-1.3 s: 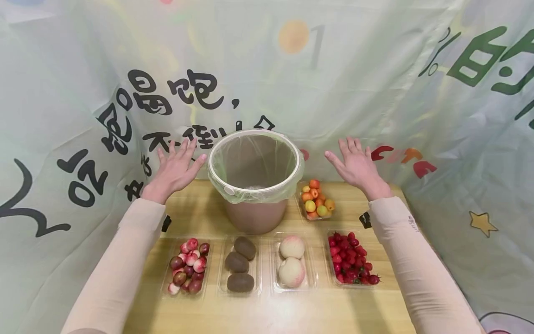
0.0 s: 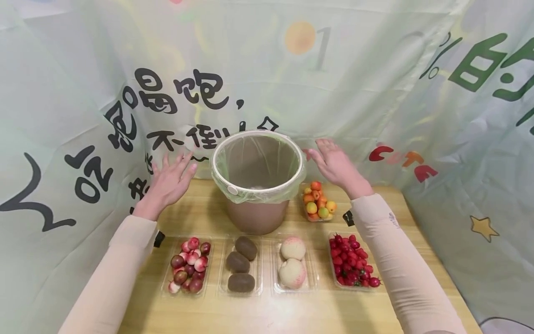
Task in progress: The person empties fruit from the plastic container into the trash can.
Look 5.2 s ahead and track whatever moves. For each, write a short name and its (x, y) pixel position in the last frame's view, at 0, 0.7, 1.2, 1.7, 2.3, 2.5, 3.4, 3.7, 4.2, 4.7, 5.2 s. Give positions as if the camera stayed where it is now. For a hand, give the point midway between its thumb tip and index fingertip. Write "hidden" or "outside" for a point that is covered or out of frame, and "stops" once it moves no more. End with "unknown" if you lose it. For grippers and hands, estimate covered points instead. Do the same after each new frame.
clear plastic plum container: (188, 266) (188, 266) (188, 266) (188, 266) (188, 266) (188, 267) (189, 255) (184, 233) (181, 204) (180, 172) (200, 148)
bunch of red and white plums: (189, 265) (189, 265) (189, 265) (189, 265) (189, 265) (189, 266) (189, 254) (185, 231) (182, 200) (180, 170) (200, 147)
left hand: (195, 157) (184, 190) (173, 223) (176, 243) (179, 253) (180, 254) (178, 243) (170, 223) (165, 194) (164, 165) (186, 141)
right hand: (318, 144) (297, 144) (291, 148) stops

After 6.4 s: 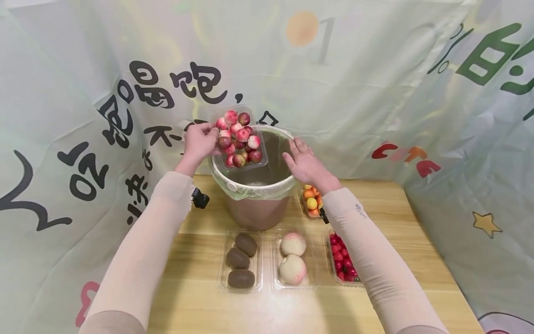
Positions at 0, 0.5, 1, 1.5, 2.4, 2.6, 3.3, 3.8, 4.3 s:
bunch of red and white plums: (238, 139) (240, 141) (240, 136) (240, 136) (241, 147) (242, 154) (259, 182) stops
left hand: (222, 127) (223, 123) (222, 118) (224, 116) (223, 115) (222, 115) (223, 114) stops

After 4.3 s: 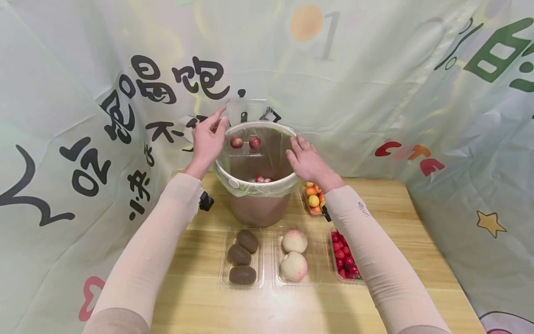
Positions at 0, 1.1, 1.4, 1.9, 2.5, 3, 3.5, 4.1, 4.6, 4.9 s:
clear plastic plum container: (246, 128) (245, 128) (244, 127) (221, 116) (187, 133) (181, 158) (185, 184) (190, 218) (190, 229) (190, 234)
left hand: (229, 109) (227, 108) (226, 108) (201, 104) (161, 120) (157, 144) (165, 167) (180, 201) (180, 214) (181, 220)

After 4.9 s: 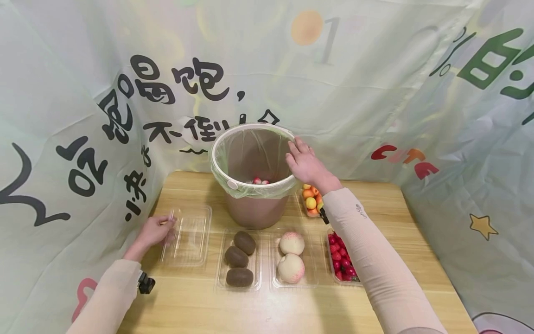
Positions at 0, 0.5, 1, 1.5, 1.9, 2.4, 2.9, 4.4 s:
clear plastic plum container: (187, 236) (188, 241) (188, 245) (187, 248) stops
left hand: (178, 221) (178, 225) (179, 229) (179, 232) (175, 227) (180, 218) (215, 229) (229, 247)

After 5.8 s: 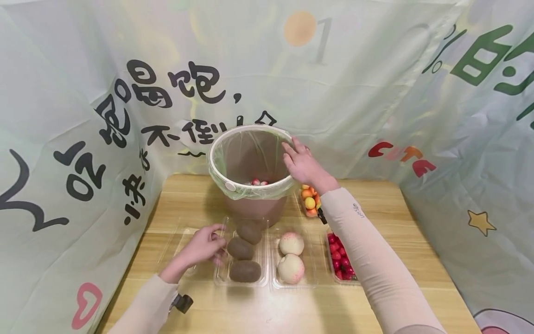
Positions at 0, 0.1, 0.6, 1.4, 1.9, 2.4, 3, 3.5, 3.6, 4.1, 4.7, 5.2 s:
clear plastic kiwi container: (243, 252) (243, 250) (242, 243) (235, 226) (233, 203) (239, 178) (246, 156) (246, 140) (246, 138) (245, 133) (243, 129) (241, 129)
bunch of three brown kiwis: (244, 250) (243, 249) (243, 242) (238, 225) (235, 203) (239, 178) (245, 153) (244, 140) (244, 139) (243, 135) (245, 130) (243, 130)
left hand: (231, 237) (231, 235) (230, 228) (223, 209) (220, 189) (224, 168) (229, 146) (229, 132) (228, 130) (224, 123) (225, 118) (223, 118)

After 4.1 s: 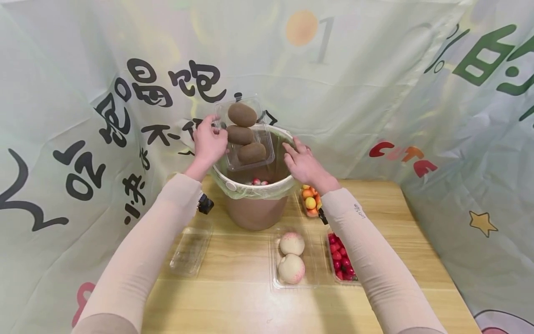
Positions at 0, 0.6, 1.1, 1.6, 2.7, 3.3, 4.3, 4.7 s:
clear plastic kiwi container: (245, 133) (244, 128) (241, 129) (238, 129) (237, 128) (239, 127) (229, 130) (230, 153)
left hand: (225, 122) (226, 118) (224, 118) (221, 120) (220, 116) (220, 114) (208, 120) (208, 138)

